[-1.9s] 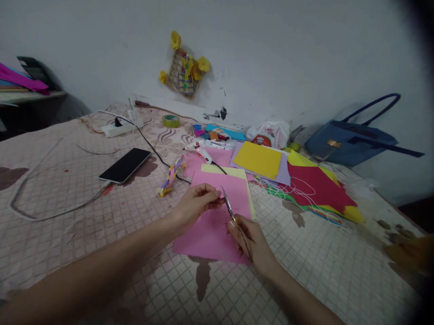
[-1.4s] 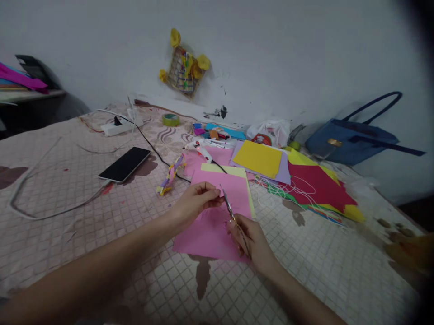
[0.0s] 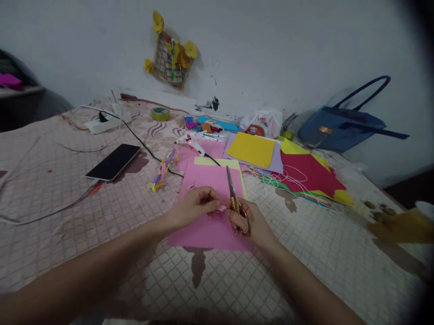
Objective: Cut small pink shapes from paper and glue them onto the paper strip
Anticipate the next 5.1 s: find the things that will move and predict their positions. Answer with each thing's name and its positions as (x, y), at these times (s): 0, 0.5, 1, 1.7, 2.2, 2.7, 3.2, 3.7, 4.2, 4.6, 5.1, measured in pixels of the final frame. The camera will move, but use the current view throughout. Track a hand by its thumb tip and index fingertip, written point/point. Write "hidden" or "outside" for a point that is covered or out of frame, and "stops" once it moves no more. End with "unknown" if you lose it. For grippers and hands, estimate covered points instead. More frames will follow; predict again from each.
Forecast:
gold-handled scissors: (234, 200) (237, 197) (226, 209) stops
small pink paper piece: (222, 208) (219, 199) (215, 188) (214, 188) (214, 188) (214, 187) (214, 187) (214, 187) (212, 184) (212, 190) (215, 191)
left hand: (223, 205)/(222, 206) (221, 199)/(218, 203) (215, 188)/(213, 191) (213, 187)/(213, 190) (214, 187)/(213, 191) (214, 188)/(213, 190) (214, 187)/(213, 190) (213, 187)/(213, 190) (212, 185)/(211, 187) (214, 186)/(212, 189) (216, 189)/(214, 192)
right hand: (225, 211)/(229, 216) (232, 200)/(230, 213) (220, 213)/(223, 224) (219, 214)/(223, 226) (219, 214)/(223, 225) (219, 215)/(222, 225) (219, 214)/(222, 224) (219, 215)/(223, 226) (219, 215)/(223, 227) (224, 208)/(223, 220) (222, 210)/(223, 222)

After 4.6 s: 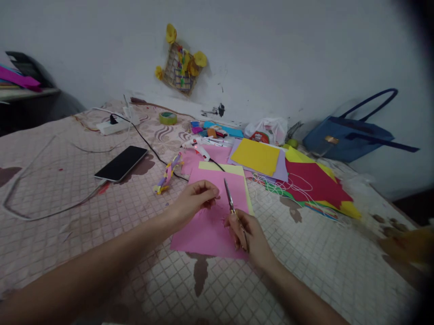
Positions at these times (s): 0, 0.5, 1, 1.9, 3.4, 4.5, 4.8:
gold-handled scissors: (233, 212) (232, 214) (231, 215) (232, 215) (243, 208) (231, 214) (231, 214)
small pink paper piece: (218, 195) (221, 197) (220, 195) (220, 194) (229, 214) (220, 194) (220, 193)
left hand: (220, 192)/(217, 195) (222, 195)/(219, 197) (221, 194)/(218, 196) (220, 195)/(217, 196) (230, 216)/(226, 218) (221, 193)/(218, 197) unknown

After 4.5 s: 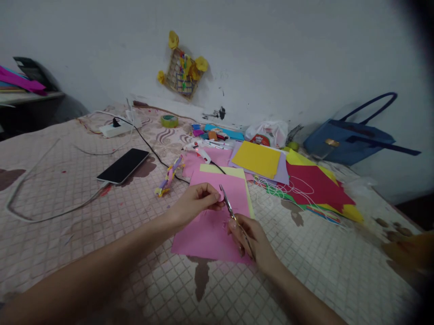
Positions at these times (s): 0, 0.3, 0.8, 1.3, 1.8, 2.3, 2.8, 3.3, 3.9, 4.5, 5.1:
gold-handled scissors: (233, 218) (232, 217) (233, 217) (233, 217) (238, 213) (240, 213) (244, 209) (234, 218) stops
small pink paper piece: (221, 197) (221, 196) (221, 196) (220, 194) (219, 201) (227, 220) (229, 211) (221, 192) stops
right hand: (228, 221)/(232, 235) (228, 221)/(233, 235) (228, 223)/(230, 235) (228, 223)/(230, 235) (231, 217)/(233, 228) (230, 224)/(233, 225) (233, 216)/(235, 222) (229, 220)/(228, 234) (228, 221)/(231, 235) stops

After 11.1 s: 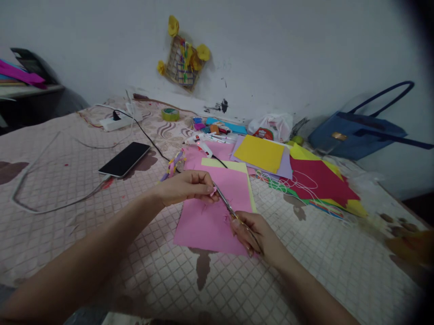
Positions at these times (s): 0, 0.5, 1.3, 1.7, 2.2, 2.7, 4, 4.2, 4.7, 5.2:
gold-handled scissors: (235, 216) (236, 213) (246, 204) (243, 204) (247, 201) (236, 211) stops
small pink paper piece: (214, 191) (217, 193) (234, 205) (230, 207) (228, 199) (223, 187) stops
left hand: (215, 192)/(212, 193) (218, 194)/(216, 195) (234, 206)/(231, 210) (234, 211)/(233, 209) (229, 202)/(226, 205) (224, 190)/(220, 191) (222, 186)/(220, 189) stops
right hand: (230, 218)/(233, 236) (235, 216)/(232, 232) (234, 211)/(236, 218) (234, 217)/(238, 217) (241, 204)/(241, 217) (230, 214)/(232, 226) (230, 216)/(235, 228) stops

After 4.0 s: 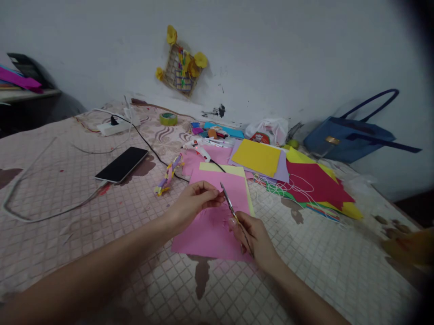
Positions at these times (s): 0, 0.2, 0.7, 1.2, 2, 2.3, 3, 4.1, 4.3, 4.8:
gold-handled scissors: (235, 216) (235, 216) (234, 215) (234, 216) (249, 201) (250, 202) (243, 204) (247, 199) stops
small pink paper piece: (221, 192) (220, 192) (220, 191) (219, 191) (201, 187) hidden hidden hidden hidden hidden
left hand: (220, 192)/(218, 195) (218, 190)/(217, 193) (218, 190)/(217, 193) (219, 190)/(217, 193) (204, 185)/(201, 185) (195, 197)/(198, 201) (164, 164)/(165, 164) (190, 190)/(193, 192) (192, 188)/(195, 191) (192, 198)/(197, 198)
right hand: (228, 221)/(234, 234) (227, 222)/(233, 235) (229, 220)/(233, 234) (228, 222)/(235, 236) (250, 209)/(255, 211) (252, 209)/(256, 211) (254, 201)/(250, 197) (212, 183)/(206, 186) (211, 191)/(206, 194) (206, 205)/(203, 206)

